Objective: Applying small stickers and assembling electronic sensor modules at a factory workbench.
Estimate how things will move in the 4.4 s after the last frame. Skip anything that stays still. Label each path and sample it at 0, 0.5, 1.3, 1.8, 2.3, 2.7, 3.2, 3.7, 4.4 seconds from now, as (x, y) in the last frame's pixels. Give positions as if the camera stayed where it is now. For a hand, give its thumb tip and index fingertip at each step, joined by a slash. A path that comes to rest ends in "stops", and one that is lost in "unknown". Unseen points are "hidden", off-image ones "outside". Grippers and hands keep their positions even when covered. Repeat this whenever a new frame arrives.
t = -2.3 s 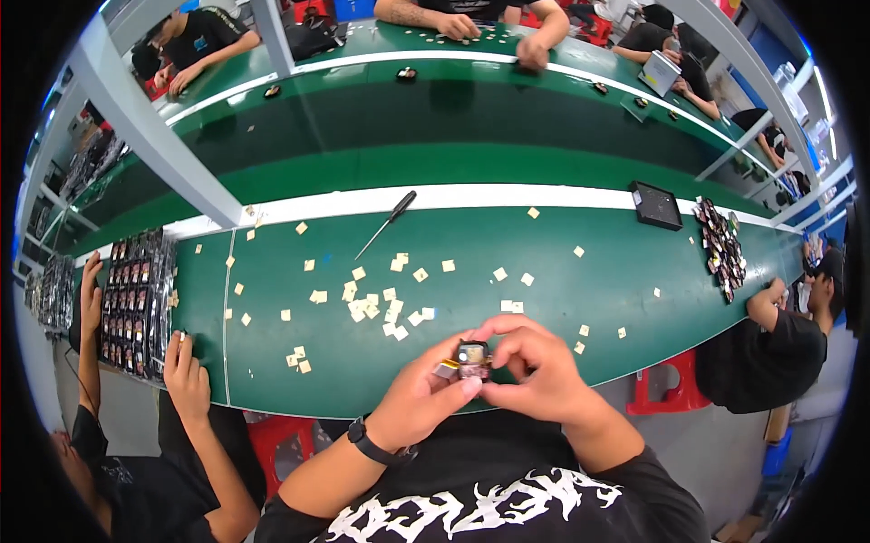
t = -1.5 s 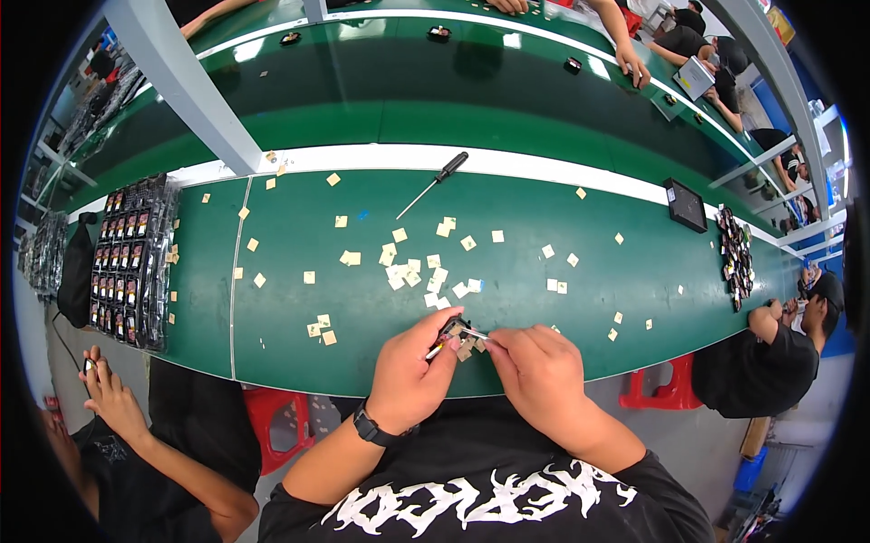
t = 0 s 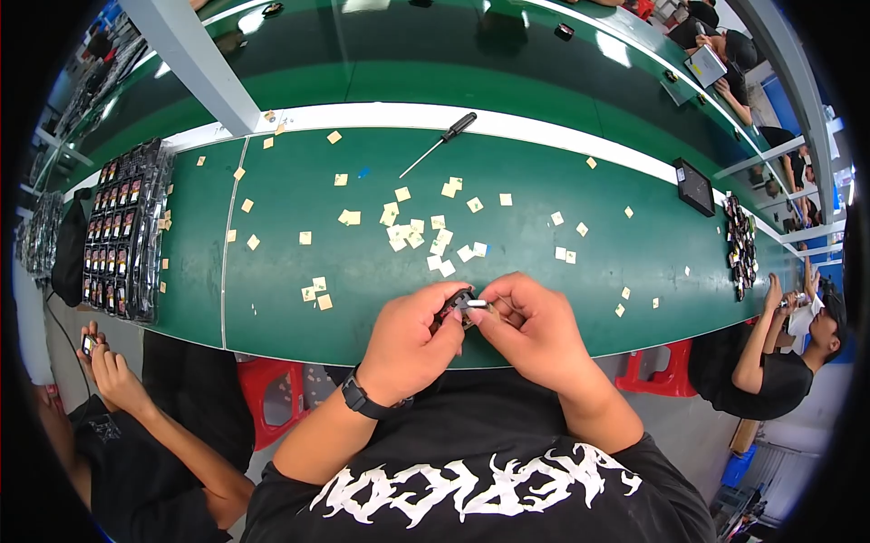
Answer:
metal tweezers: (481, 305) (480, 312) (483, 323) (488, 310) (481, 307) (508, 272) (501, 276) (501, 281) (492, 333)
left hand: (455, 315)/(469, 294) (458, 315)/(472, 293) (457, 314)/(468, 305) (459, 319)/(476, 288) (455, 314)/(472, 282) (455, 317)/(476, 286) (459, 319)/(460, 287) (456, 323)/(464, 287) (450, 337)/(478, 284)
right hand: (477, 317)/(486, 306) (476, 319)/(478, 313) (482, 330)/(487, 329) (480, 322)/(477, 305) (474, 317)/(472, 308) (468, 297)/(484, 286) (466, 302)/(479, 309) (471, 300)/(475, 312) (506, 341)/(511, 329)

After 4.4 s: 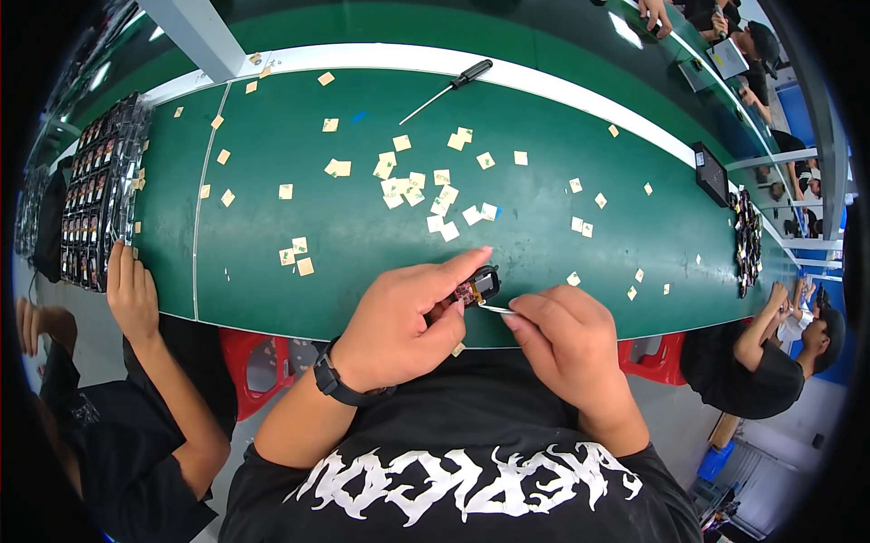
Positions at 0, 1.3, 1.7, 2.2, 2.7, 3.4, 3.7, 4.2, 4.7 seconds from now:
metal tweezers: (498, 310) (496, 318) (492, 316) (509, 320) (710, 278) hidden hidden hidden (514, 289)
black sensor module: (477, 285) (484, 294) (487, 296) (482, 292) (328, 253) hidden hidden hidden hidden
black sensor module: hidden hidden hidden hidden hidden (725, 199) (726, 198) (638, 241) (479, 273)
left hand: (450, 311)/(485, 252) (453, 312)/(497, 264) (453, 315)/(497, 267) (453, 318)/(492, 264) (318, 264)/(315, 224) (155, 245)/(141, 252) (168, 245)/(149, 249) (454, 293)/(451, 252) (472, 295)/(484, 242)
right hand: (513, 320)/(520, 307) (525, 327)/(523, 314) (523, 330)/(515, 310) (528, 327)/(534, 314) (707, 272)/(709, 275) (718, 202)/(731, 198) (719, 196)/(725, 198) (636, 257)/(649, 233) (531, 300)/(538, 288)

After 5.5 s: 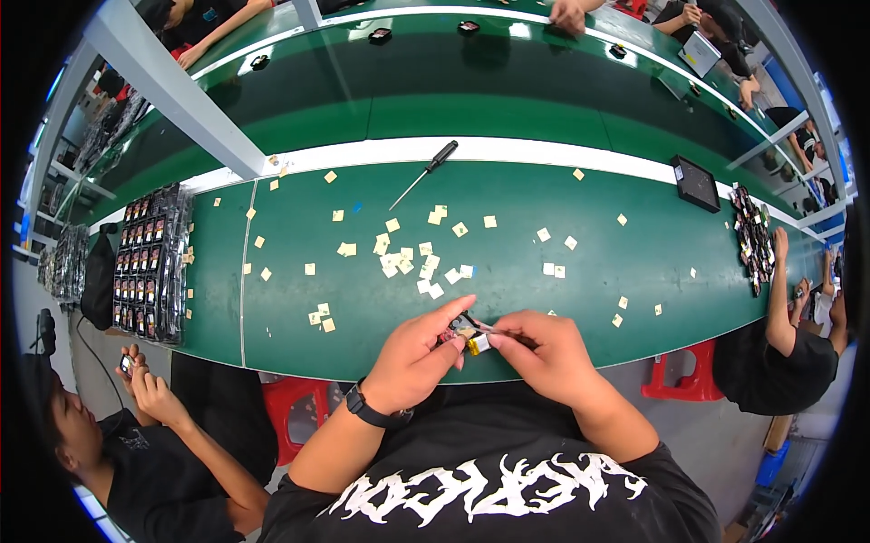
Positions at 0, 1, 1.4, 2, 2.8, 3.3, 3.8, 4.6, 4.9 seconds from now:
metal tweezers: (492, 330) (503, 331) (499, 309) (667, 299) (750, 289) (756, 297) (579, 373) (500, 335) (486, 333)
black sensor module: (462, 330) (466, 326) (461, 330) (462, 328) (208, 297) hidden hidden hidden hidden
black sensor module: hidden hidden hidden hidden (755, 290) (761, 303) (531, 348) (467, 327) (469, 329)
left hand: (457, 344)/(472, 299) (453, 345)/(471, 293) (455, 347)/(467, 292) (458, 340)/(469, 319) (210, 297)/(203, 299) (220, 297)/(194, 296) (517, 351)/(526, 313) (456, 336)/(469, 305) (456, 335)/(469, 302)
right hand: (496, 341)/(498, 329) (476, 339)/(473, 332) (470, 326)/(482, 321) (501, 320)/(501, 317) (746, 286)/(753, 294) (748, 296)/(758, 299) (549, 372)/(563, 359) (508, 348)/(517, 345) (498, 348)/(504, 343)

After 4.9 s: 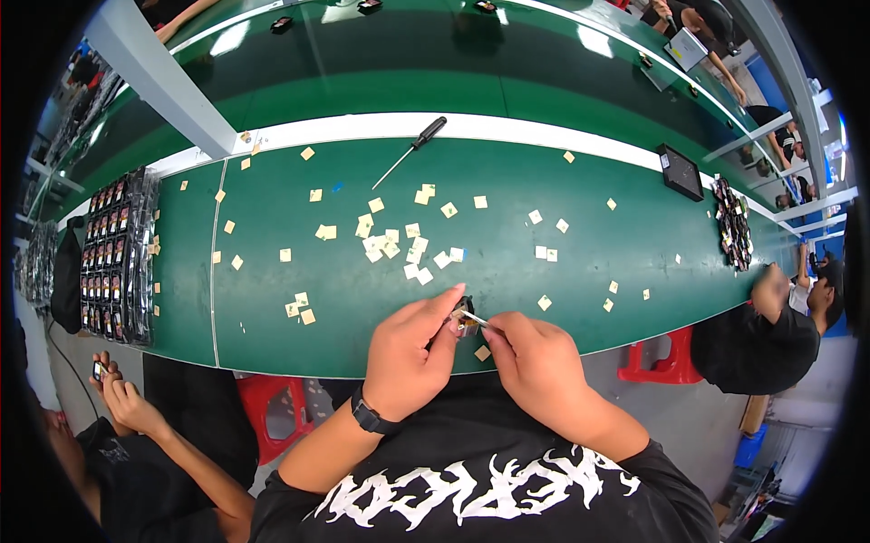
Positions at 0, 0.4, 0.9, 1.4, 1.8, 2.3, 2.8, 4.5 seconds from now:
metal tweezers: (478, 320) (482, 325) (495, 335) (492, 342) (478, 314) (468, 308) (509, 287) (711, 241)
black sensor module: (461, 316) (456, 313) (456, 310) (454, 307) (453, 310) (456, 302) (453, 311) (187, 308)
left hand: (447, 324)/(460, 288) (442, 318)/(455, 288) (439, 320)/(450, 284) (447, 319)/(448, 283) (445, 322)/(453, 290) (447, 319)/(455, 284) (440, 325)/(454, 285) (191, 305)/(167, 297)
right hand: (492, 336)/(498, 331) (480, 341)/(489, 326) (466, 348)/(474, 316) (471, 339)/(475, 318) (474, 320)/(475, 313) (467, 316)/(470, 306) (463, 305)/(474, 301) (718, 252)/(717, 254)

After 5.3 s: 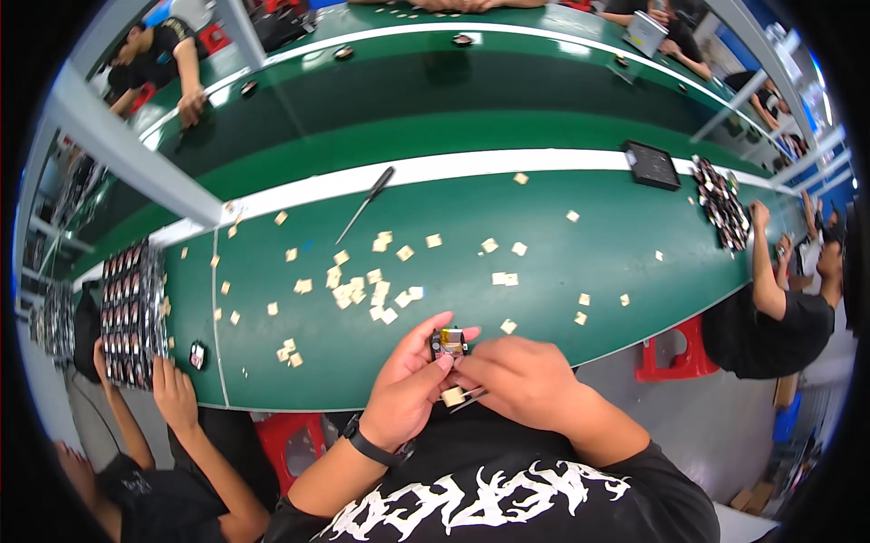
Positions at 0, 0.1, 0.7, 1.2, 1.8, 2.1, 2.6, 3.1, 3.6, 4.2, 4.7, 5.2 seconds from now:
metal tweezers: (469, 399) (478, 372) (467, 365) (457, 373) (464, 365) (467, 361) (472, 354) (443, 362) (448, 363) (448, 374) (464, 371) (464, 357)
black sensor module: (450, 342) (414, 353) (408, 358) (407, 359) (401, 361) stops
small yellow sticker square: (453, 396) (467, 368) (455, 348) (441, 363) (470, 339) hidden hidden hidden hidden hidden hidden hidden
left hand: (448, 357)/(450, 313) (424, 362)/(422, 319) (417, 374)/(413, 323) (412, 373)/(415, 323) (413, 374)/(411, 324) (416, 375)/(413, 324) (419, 377)/(413, 324) (418, 376)/(415, 324) (412, 373)/(421, 326) (413, 370)/(427, 327) (415, 373)/(432, 333) (415, 382)/(425, 329)
right hand: (479, 383)/(467, 362) (468, 386)/(461, 355) (434, 370)/(432, 356) (427, 372)/(433, 364) (459, 357)/(471, 367) (466, 363)/(492, 374) (466, 368)/(466, 354) (454, 370)/(456, 360) (451, 371)/(455, 360) (450, 378)/(433, 362) (441, 375)/(436, 362) (436, 367)/(433, 363)

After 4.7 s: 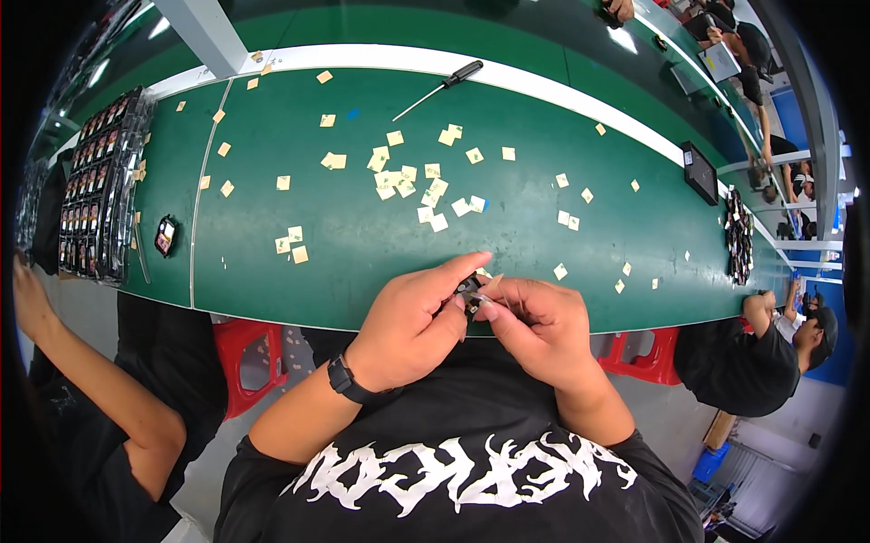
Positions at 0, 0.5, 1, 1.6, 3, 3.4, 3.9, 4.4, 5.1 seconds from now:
metal tweezers: (514, 310) (515, 293) (519, 278) hidden hidden hidden hidden (560, 342) (558, 278)
black sensor module: (469, 292) (466, 289) (455, 292) (472, 343) hidden hidden (168, 171) stops
black sensor module: hidden hidden hidden hidden hidden (725, 237) (728, 236) (557, 275) (468, 246)
left hand: (453, 300)/(486, 257) (452, 310)/(486, 249) (457, 306)/(474, 248) (448, 346)/(501, 286) (149, 174)/(144, 184) (193, 165)/(179, 159) (308, 206)/(293, 193) (523, 271)/(527, 246) (462, 260)/(473, 213)
right hand: (485, 309)/(482, 292) (480, 298)/(475, 292) (472, 281)/(481, 288) (494, 321)/(482, 319) (698, 272)/(692, 274) (718, 241)/(725, 243) (722, 240)/(722, 242) (574, 309)/(570, 298) (543, 277)/(566, 291)

